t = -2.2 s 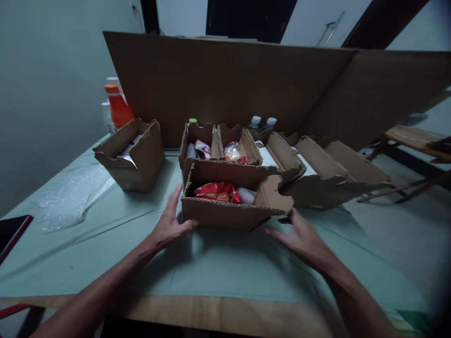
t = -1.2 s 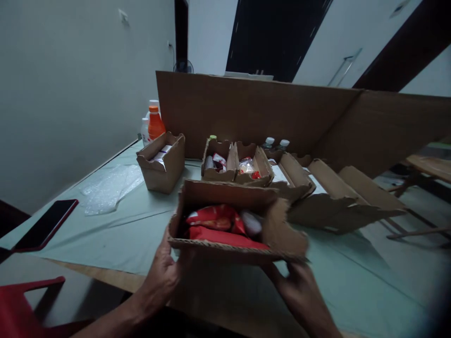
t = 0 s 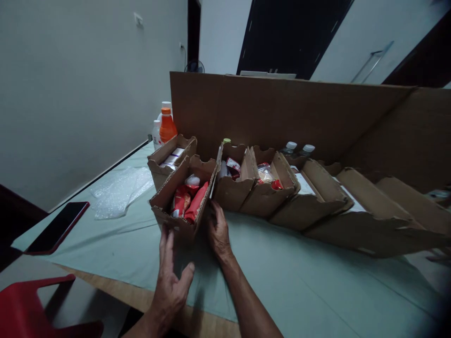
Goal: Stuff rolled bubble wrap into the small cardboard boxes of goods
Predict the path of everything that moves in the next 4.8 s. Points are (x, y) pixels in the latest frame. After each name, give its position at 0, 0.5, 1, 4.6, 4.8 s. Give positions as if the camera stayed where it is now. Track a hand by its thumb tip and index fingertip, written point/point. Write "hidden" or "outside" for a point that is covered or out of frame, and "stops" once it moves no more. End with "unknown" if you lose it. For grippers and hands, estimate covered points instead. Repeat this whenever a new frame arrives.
cardboard box of red snack packets: (186, 199) (202, 173) stops
cardboard box of white and purple cartons: (171, 160) (171, 160) (173, 167) (266, 223) (266, 223)
long bubble wrap sheet: hidden hidden hidden (142, 232) (194, 259)
rolled bubble wrap piece: (192, 181) (203, 160) stops
left hand: (189, 259)/(173, 229) (212, 212)/(198, 190) (159, 174)/(162, 173) (175, 233)/(174, 236) (216, 272)/(223, 263)
right hand: (208, 216)/(209, 200) (213, 219)/(209, 211) (214, 219)/(209, 215) (256, 274)/(251, 265) (222, 267)/(225, 248)

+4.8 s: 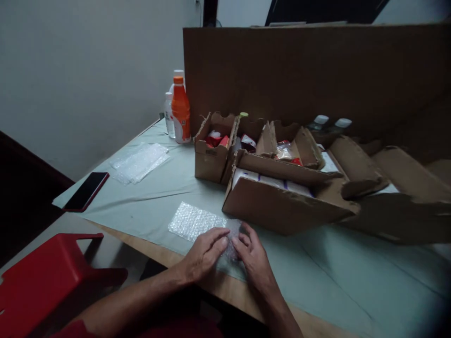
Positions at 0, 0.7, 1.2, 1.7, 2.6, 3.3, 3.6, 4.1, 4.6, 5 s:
long bubble wrap sheet: (204, 226) (246, 253) (237, 250) (241, 252) (263, 248) (245, 258) (245, 255) (259, 270) (345, 178) (291, 183)
left hand: (226, 238)/(232, 232) (238, 265)/(242, 233) (211, 252)/(218, 230) (222, 247)/(230, 243) (214, 229)/(222, 234) (222, 252)/(229, 253) (212, 236)/(213, 227) (218, 249)/(226, 222) (247, 171)/(261, 166) (249, 173)/(244, 181)
right hand: (232, 235)/(235, 221) (247, 253)/(239, 235) outside (250, 262)/(238, 249) (318, 288)/(308, 288) (272, 280)/(261, 266) (288, 271)/(291, 262) (290, 282)/(300, 259) (392, 233)/(383, 207) (338, 198)/(321, 200)

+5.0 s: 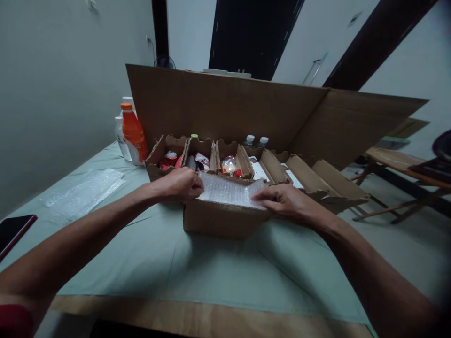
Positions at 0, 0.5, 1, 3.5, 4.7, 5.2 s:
cardboard box of white and purple cartons: (225, 208) (225, 208) (228, 201) (116, 187) (144, 163) (140, 164)
long bubble wrap sheet: (229, 192) (228, 194) (227, 193) (111, 177) (141, 153) (141, 153)
left hand: (196, 188)/(192, 196) (196, 188)/(205, 184) (190, 177)/(192, 178) (125, 207)/(68, 199) (153, 200)/(150, 191) (159, 202)/(157, 196)

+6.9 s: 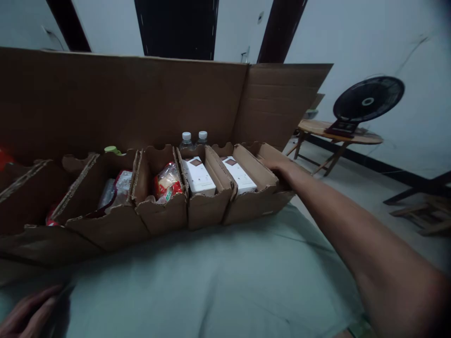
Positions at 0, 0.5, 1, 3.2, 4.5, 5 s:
folded bubble wrap piece: hidden hidden (271, 208) (155, 319) hidden hidden
folded bubble wrap piece: hidden hidden hidden (197, 215) (146, 322) (147, 323)

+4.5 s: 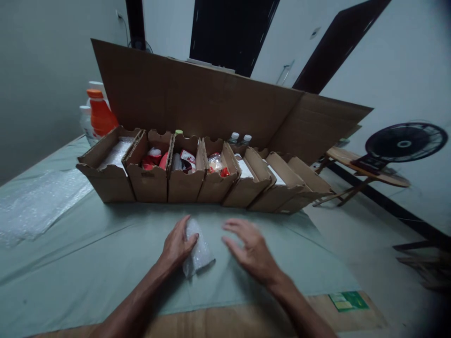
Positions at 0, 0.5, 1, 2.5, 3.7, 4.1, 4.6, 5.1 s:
folded bubble wrap piece: hidden hidden (249, 175) (198, 244) hidden hidden hidden hidden
rolled bubble wrap piece: hidden hidden hidden (222, 157) (199, 241) hidden hidden hidden
rolled bubble wrap piece: (177, 161) (177, 161) (177, 161) (177, 161) (181, 143) (190, 239) (196, 242) (198, 237)
left hand: (194, 234)/(190, 216) (195, 234)/(190, 219) (195, 234)/(191, 216) (198, 232)/(184, 212) (197, 231)/(186, 212) (195, 222)/(183, 209) (197, 227)/(195, 224) (199, 226)/(194, 223)

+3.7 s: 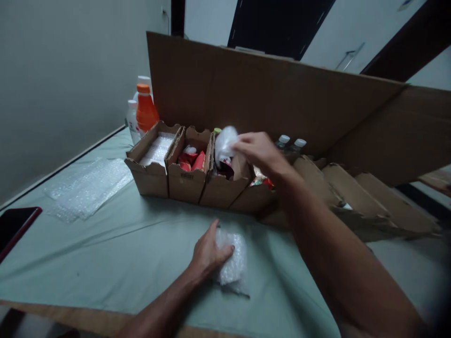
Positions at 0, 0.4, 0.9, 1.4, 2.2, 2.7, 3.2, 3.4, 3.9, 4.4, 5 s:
long bubble wrap sheet: (159, 149) (159, 149) (159, 149) (159, 149) (159, 149) (152, 148) (176, 105) (261, 114) (231, 260) (240, 276) (94, 185)
rolled bubble wrap piece: (225, 146) (223, 255) (229, 260) (230, 253) hidden hidden hidden hidden hidden hidden hidden
rolled bubble wrap piece: (190, 150) (190, 150) (190, 150) (190, 150) (223, 261) (230, 258) (229, 264) (229, 262) (210, 280) hidden hidden
left hand: (230, 247)/(217, 220) (232, 238)/(215, 217) (233, 244)/(229, 239) (234, 243)/(227, 235) (236, 258)/(220, 223) (233, 253)/(228, 232) (230, 250)/(230, 231) (229, 250)/(224, 227) (231, 252)/(230, 228) (218, 257)/(222, 240) (83, 177)/(86, 166)
right hand: (234, 147)/(233, 156) (239, 277)/(233, 271) (207, 151)/(204, 156) (190, 146)/(190, 143) (253, 293)/(239, 294) (155, 156)/(156, 154) (180, 112)/(175, 116) (274, 145)/(267, 144) (247, 317)/(230, 287) (264, 256)/(244, 243) (202, 252)/(199, 247)

